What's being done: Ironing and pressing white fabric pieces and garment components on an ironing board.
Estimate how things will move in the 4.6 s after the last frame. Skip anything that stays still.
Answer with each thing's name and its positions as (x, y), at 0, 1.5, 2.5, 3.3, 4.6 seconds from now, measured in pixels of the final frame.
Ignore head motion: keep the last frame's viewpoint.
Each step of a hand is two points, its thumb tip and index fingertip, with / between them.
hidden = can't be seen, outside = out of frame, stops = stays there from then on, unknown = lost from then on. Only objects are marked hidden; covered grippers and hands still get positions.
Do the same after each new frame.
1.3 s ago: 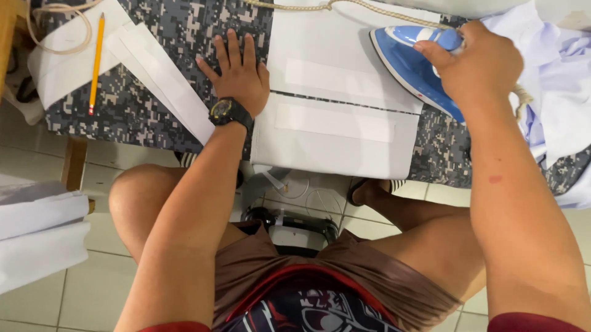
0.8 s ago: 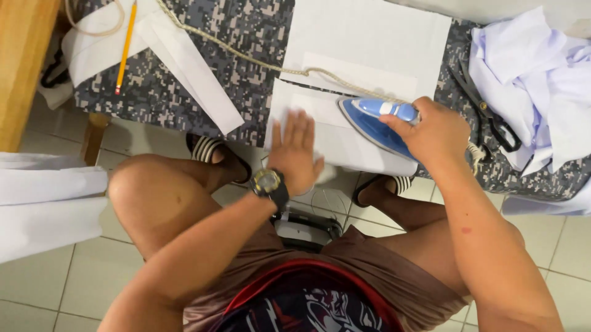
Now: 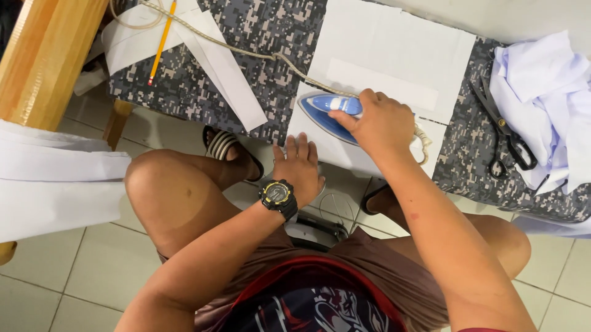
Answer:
blue and white clothes iron: (346, 118) (354, 119) (361, 120) (416, 136) (368, 127)
left hand: (322, 178)/(310, 146) (319, 175)/(309, 146) (319, 173)/(309, 145) (346, 160)/(337, 122) (311, 146)/(293, 116)
right hand: (332, 113)/(366, 110) (335, 115)/(365, 113) (347, 117)/(378, 113) (409, 133)/(441, 129) (357, 127)/(386, 124)

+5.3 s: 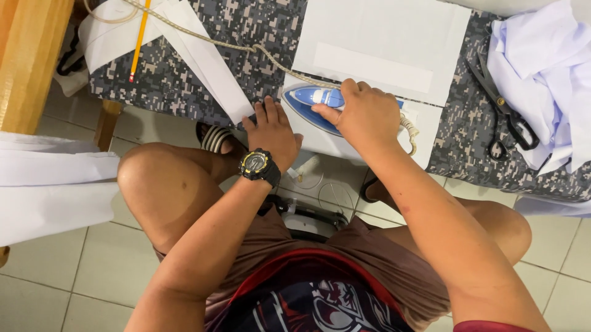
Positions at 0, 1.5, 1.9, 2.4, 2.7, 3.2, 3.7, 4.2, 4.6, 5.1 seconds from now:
blue and white clothes iron: (334, 108) (345, 106) (377, 110) (409, 119) (438, 130) (455, 138) (468, 146) (473, 137) (484, 132) (477, 130)
small white fabric panel: (342, 140) (342, 140) (355, 131) (360, 127) (367, 125) (366, 125) (371, 125) (350, 69) (334, 129) (337, 129)
left hand: (300, 136)/(277, 106) (289, 106)/(285, 108) (299, 98)/(283, 96) (311, 102)/(297, 96) (317, 97)/(300, 94) (318, 97)/(298, 92) (321, 97)/(315, 102) (367, 94)/(367, 68) (349, 201)/(354, 189) (356, 205)/(356, 211)
right hand: (318, 106)/(349, 102) (328, 106)/(360, 104) (363, 109)/(395, 106) (401, 115)/(433, 114) (436, 122)/(472, 130) (455, 130)/(491, 144) (469, 134)/(501, 152) (484, 118)/(513, 146) (498, 115)/(527, 147) (496, 113)/(516, 135)

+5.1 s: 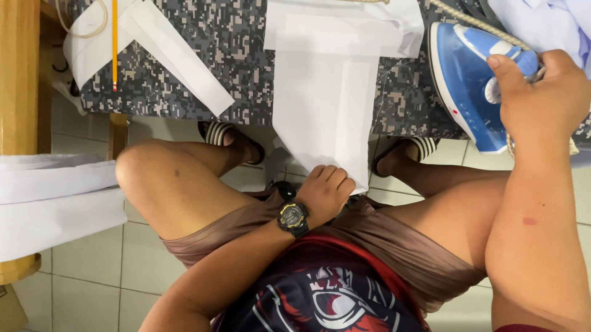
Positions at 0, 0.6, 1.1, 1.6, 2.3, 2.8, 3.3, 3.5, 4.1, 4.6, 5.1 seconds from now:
blue and white clothes iron: (475, 81) (529, 63) (483, 74) (205, 21) outside stops
small white fabric panel: (325, 106) (362, 83) (333, 67) (358, 76) stops
small white fabric panel: (344, 17) (344, 17) (344, 17) (344, 17) (344, 17) outside outside (525, 86) (352, 66) (380, 75) (361, 74)
left hand: (346, 183)/(346, 190) (342, 30)/(336, 19) (284, 38)/(259, 7) (125, 63)/(123, 59) (243, 52)/(239, 42) (329, 40)/(341, 3) (332, 10)/(332, 15) outside (318, 11)/outside (309, 38)/(300, 22) (326, 56)/(319, 44)
right hand: (495, 57)/(523, 79) (563, 37)/(588, 79) (504, 62)/(522, 84) outside (400, 19)/outside (568, 11)/(564, 2) outside (541, 64)/(525, 58) (398, 125)/(392, 121) (418, 74)/(449, 57) (393, 97)/(417, 81)

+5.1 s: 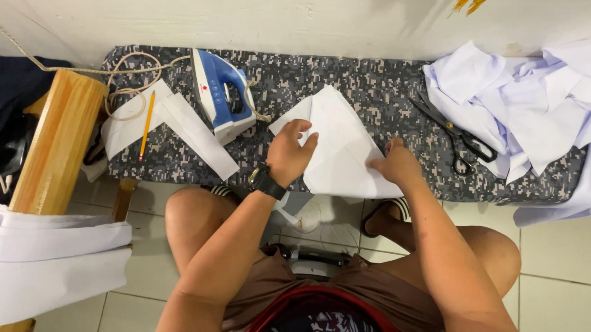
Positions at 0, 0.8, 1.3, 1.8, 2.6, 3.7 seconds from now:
small white fabric panel: (291, 118) (298, 141) (278, 199) outside outside hidden
small white fabric panel: (342, 148) (350, 151) (335, 160) (272, 237) (8, 270) hidden
left hand: (315, 135)/(309, 127) (320, 188)/(313, 183) (333, 197)/(327, 208) (263, 218)/(263, 202) outside (304, 162)/(301, 148)
right hand: (369, 164)/(386, 152) (375, 160)/(373, 157) (357, 177)/(360, 176) (325, 223)/(313, 214) (331, 198)/(325, 191) (441, 109)/(449, 108)

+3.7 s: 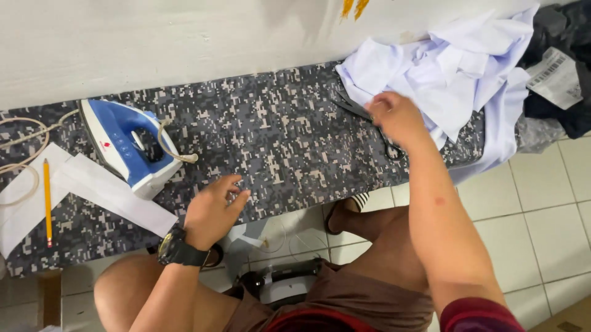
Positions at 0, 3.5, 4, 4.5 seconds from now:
large white garment piece: (439, 78) hidden (400, 136) (386, 149)

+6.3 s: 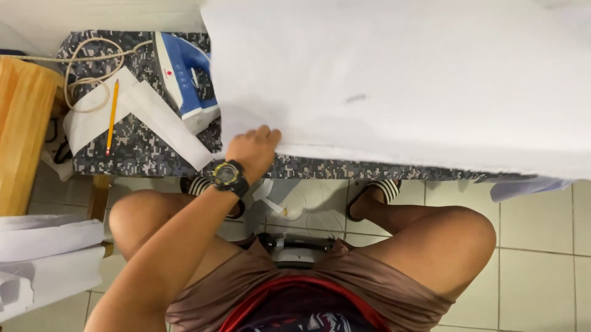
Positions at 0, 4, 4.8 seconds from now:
left hand: (270, 148)/(275, 143) (262, 155)/(263, 159) (253, 151)/(262, 145)

